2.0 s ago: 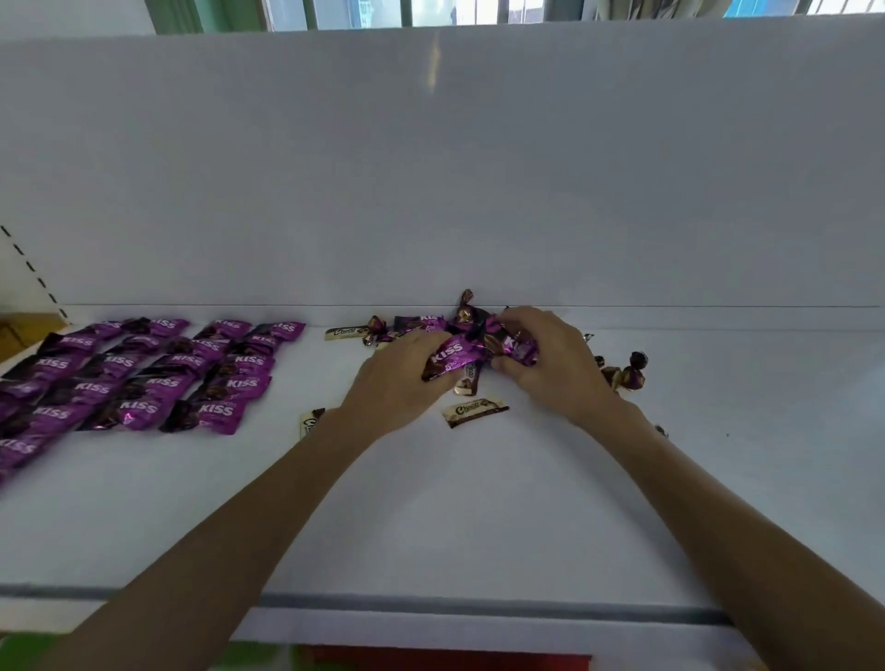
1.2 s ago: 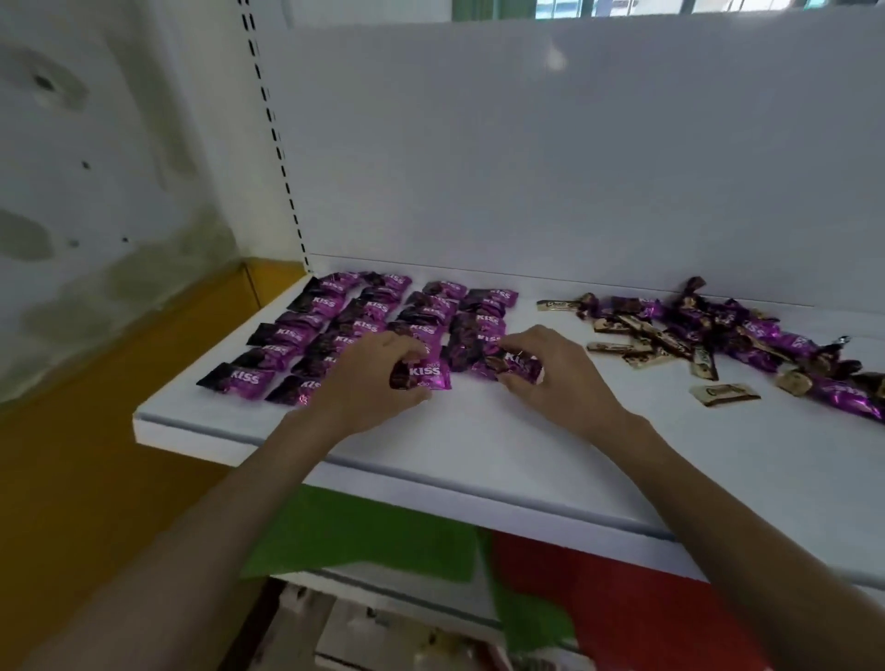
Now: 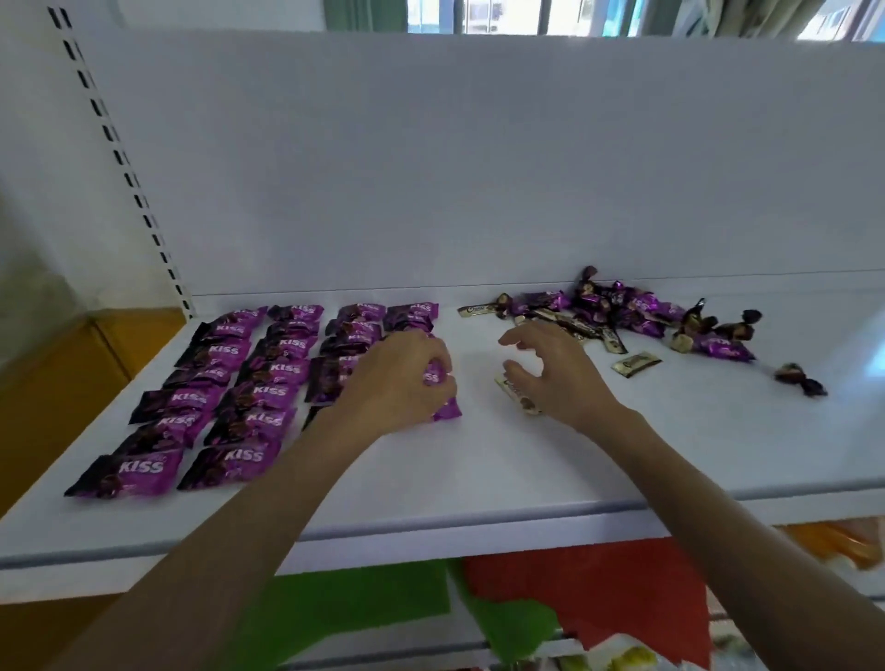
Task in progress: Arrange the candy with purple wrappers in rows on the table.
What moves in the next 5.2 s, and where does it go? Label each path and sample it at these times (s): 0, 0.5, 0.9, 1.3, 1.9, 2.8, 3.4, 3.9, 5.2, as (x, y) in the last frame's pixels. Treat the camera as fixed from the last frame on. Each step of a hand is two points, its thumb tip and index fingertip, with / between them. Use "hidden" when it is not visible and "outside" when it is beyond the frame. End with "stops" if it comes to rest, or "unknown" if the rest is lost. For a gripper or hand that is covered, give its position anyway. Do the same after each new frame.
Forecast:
purple KISS candy: hidden hidden hidden hidden (618, 302) (537, 307) (363, 393) (354, 428) (340, 459)
purple KISS candy: hidden hidden hidden (654, 291) (690, 269) (608, 289) (442, 386) (429, 407) hidden
left hand: (453, 372)/(451, 365) (597, 338)/(581, 307) (601, 308)/(614, 288) (617, 320)/(616, 292) (619, 299)/(617, 274) (558, 317)/(545, 291) (347, 392)/(356, 391) (365, 451)/(348, 396) (523, 410)/(512, 369)
right hand: (506, 362)/(499, 342) (668, 331)/(657, 311) (666, 302)/(650, 290) (661, 299)/(651, 284) (702, 276)/(682, 254) (600, 309)/(595, 280) (441, 402)/(428, 361) (429, 419)/(411, 382) (535, 361)/(529, 330)

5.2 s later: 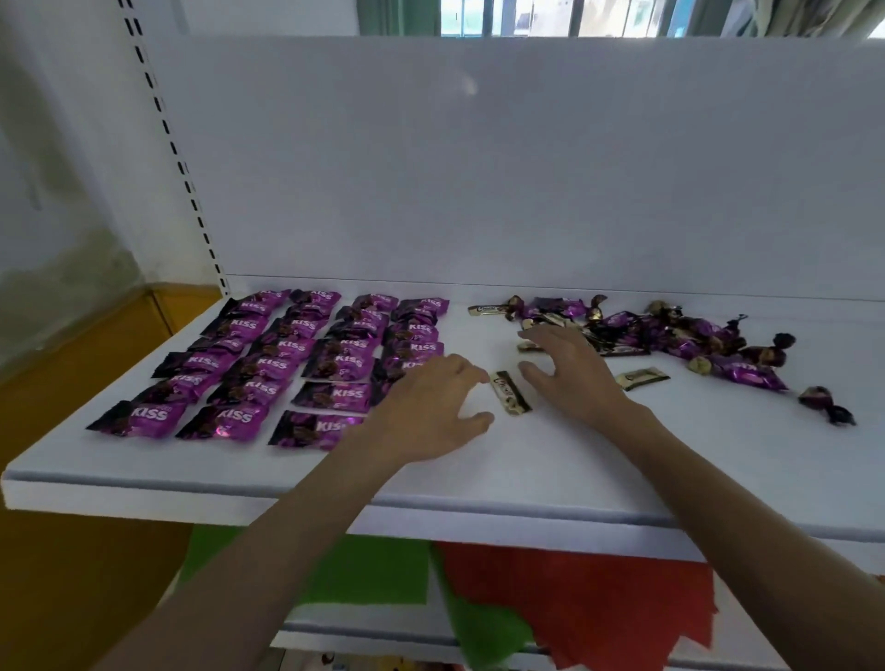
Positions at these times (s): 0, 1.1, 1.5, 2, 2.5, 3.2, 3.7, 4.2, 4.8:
purple KISS candy: hidden hidden hidden (793, 370) (814, 355) (760, 325) (598, 313) (512, 319) (493, 312)
purple KISS candy: hidden hidden hidden (840, 329) (831, 329) (827, 293) (676, 304) (568, 347) (546, 318)
brown and cream Choco bar: (509, 393) (633, 370) hidden hidden hidden hidden hidden hidden hidden
brown and cream Choco bar: (642, 378) (698, 376) hidden hidden hidden hidden hidden hidden hidden
pile of brown wrapped candies: (643, 332) (708, 349) (774, 361) (769, 371) stops
left hand: (495, 407)/(493, 366) (668, 376)/(624, 329) (787, 377)/(728, 331) (828, 372)/(803, 358) (841, 371)/(816, 336) (787, 336)/(760, 300) (617, 320)/(604, 308) (519, 326)/(517, 297) (494, 317)/(495, 289)
right hand: (522, 363)/(521, 331) (631, 335)/(615, 316) (801, 273)/(768, 272) (865, 351)/(837, 333) (861, 305)/(836, 307) (803, 302)/(793, 283) (655, 315)/(646, 298) (567, 338)/(546, 336) (551, 325)/(535, 304)

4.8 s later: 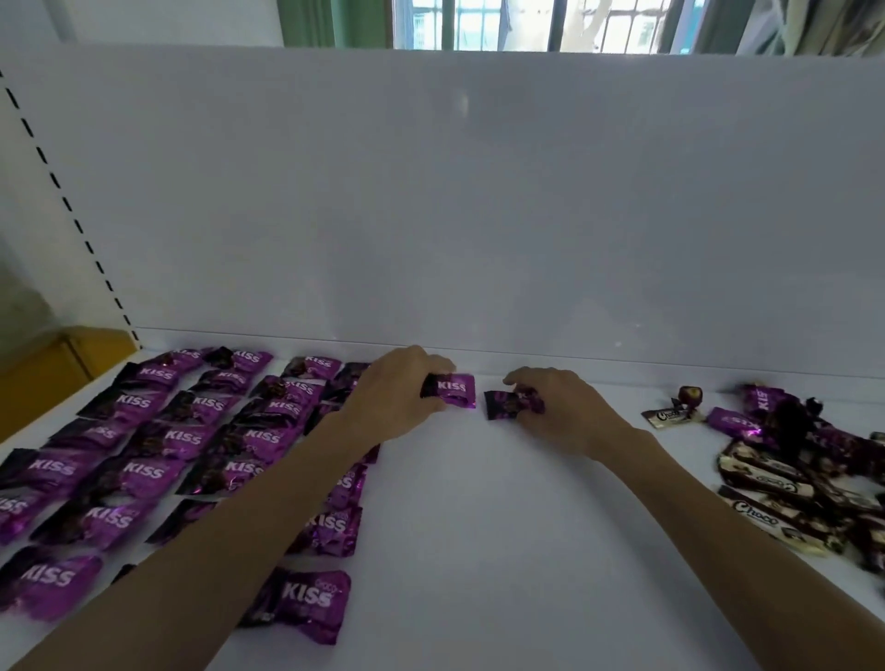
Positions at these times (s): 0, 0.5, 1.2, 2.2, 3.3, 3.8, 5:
purple KISS candy: (449, 389) (429, 362) (443, 390) (429, 375) stops
purple KISS candy: (513, 403) (491, 374) (495, 385) (483, 378) stops
purple KISS candy: (734, 423) (734, 423) (734, 423) (734, 423) (744, 427) (735, 423) (435, 422)
purple KISS candy: (766, 400) (766, 400) (766, 400) (766, 400) (766, 400) (742, 409) (495, 400)
left hand: (447, 400)/(452, 360) (426, 373)/(433, 365) (441, 389)/(440, 373) (373, 359)/(387, 357) (752, 430)/(749, 411) (752, 436)/(734, 404) (439, 427)/(430, 402)
right hand: (520, 408)/(504, 378) (497, 383)/(483, 368) (501, 394)/(487, 383) (489, 381)/(482, 368) (851, 421)/(823, 401) (771, 417)/(734, 406) (497, 410)/(499, 394)

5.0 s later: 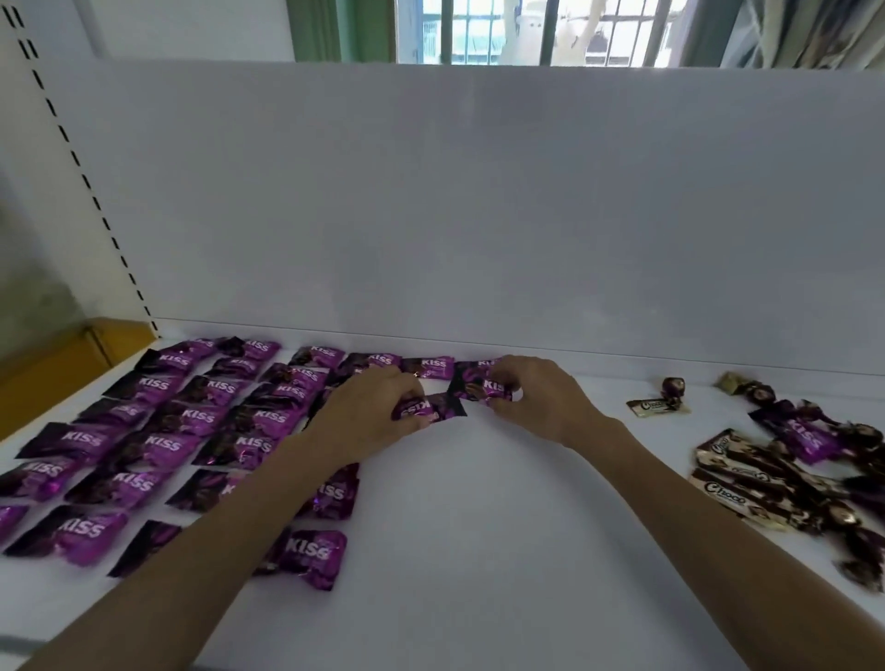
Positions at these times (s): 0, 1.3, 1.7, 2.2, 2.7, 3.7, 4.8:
purple KISS candy: (473, 368) (473, 368) (491, 379) (421, 457) (406, 439) (417, 442) (417, 442)
purple KISS candy: (427, 407) (418, 423) (407, 408) stops
purple KISS candy: (485, 389) (431, 396) (426, 393) (426, 393) (426, 393) (426, 393) hidden
left hand: (431, 412)/(424, 389) (406, 413)/(410, 393) (445, 465)/(447, 443) (464, 581)/(459, 554) (461, 566)/(461, 516) (827, 521)/(823, 482) outside
right hand: (487, 398)/(489, 383) (435, 405)/(437, 387) (496, 382)/(497, 370) (414, 469)/(419, 449) (406, 421)/(402, 396) (863, 449)/(836, 421) outside

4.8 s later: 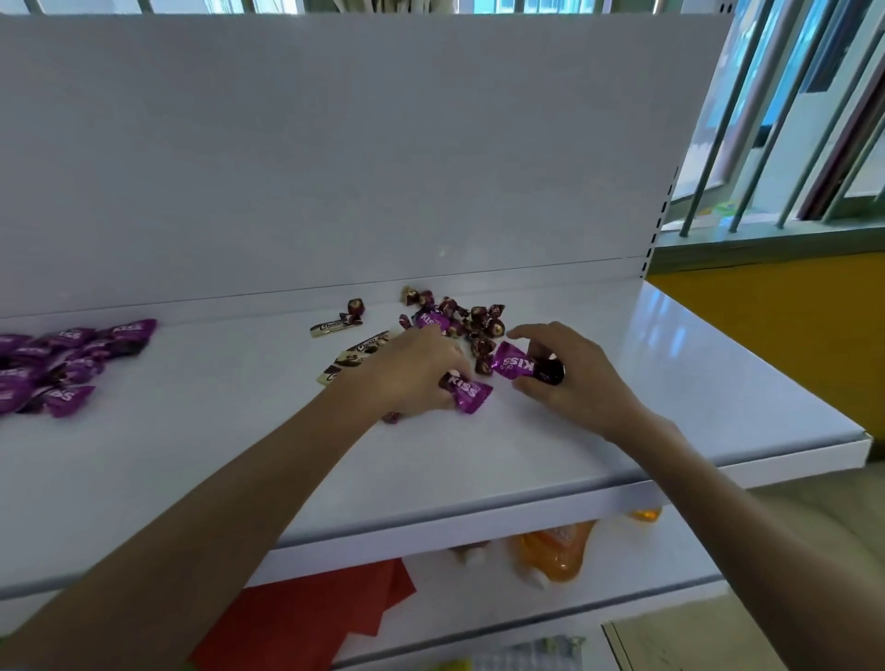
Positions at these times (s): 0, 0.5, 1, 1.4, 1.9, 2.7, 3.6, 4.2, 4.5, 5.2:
purple KISS candy: (466, 392) (463, 387) (402, 367) (121, 464) outside (34, 488) (25, 446) stops
purple KISS candy: (527, 365) (522, 387) (481, 308) (159, 386) (24, 426) (35, 418) stops
purple KISS candy: (433, 321) (433, 321) (433, 321) (433, 321) (433, 321) (433, 321) (433, 321) (433, 321) (425, 308) (222, 326)
left hand: (461, 393)/(476, 375) (469, 391)/(465, 361) (407, 375)/(403, 347) (102, 478)/(89, 457) outside outside (155, 447)/(184, 427) (415, 354)/(420, 343) (383, 352)/(384, 349) (196, 435)/(213, 416)
right hand: (513, 376)/(507, 336) (544, 358)/(523, 347) (474, 323)/(475, 307) (138, 402)/(153, 380) (0, 425)/(29, 411) outside (219, 351)/(222, 333) (438, 305)/(435, 296) (419, 324)/(444, 316) (223, 342)/(218, 307)

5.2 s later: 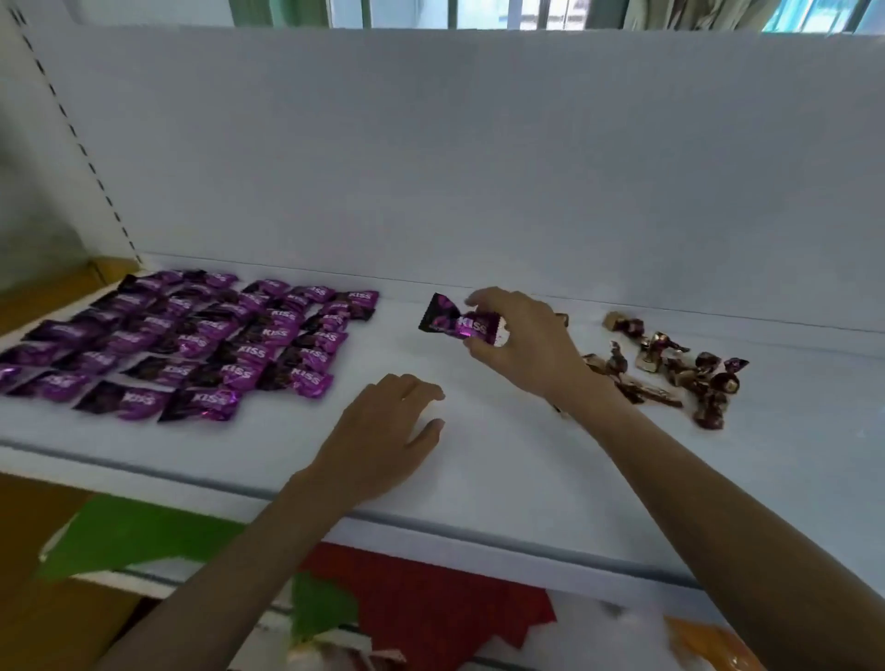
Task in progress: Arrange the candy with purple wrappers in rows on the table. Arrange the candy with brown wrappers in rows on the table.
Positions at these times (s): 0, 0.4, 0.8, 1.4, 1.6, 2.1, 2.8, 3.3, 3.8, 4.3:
purple KISS candy: (460, 321) (303, 386) (280, 406) (283, 425) (286, 426) (255, 418) (255, 418) hidden hidden hidden
pile of brown wrapped candies: (657, 371) (657, 371) (657, 371) (657, 371) (657, 371) (657, 371) (597, 369) (629, 362) (713, 397) (689, 400)
left hand: (442, 420)/(441, 402) (271, 476)/(281, 457) (247, 496)/(277, 455) (245, 518)/(272, 453) (241, 525)/(271, 452) (275, 476)/(294, 428) (564, 375)/(530, 320) (661, 377)/(643, 320) (723, 373)/(700, 346) (666, 440)/(664, 399)
right hand: (467, 338)/(466, 304) (300, 397)/(300, 376) (267, 419)/(270, 392) (283, 397)/(286, 403) (279, 407)/(287, 410) (321, 397)/(329, 364) (613, 385)/(628, 329) (645, 359)/(640, 321) (759, 407)/(737, 354) (702, 412)/(702, 410)

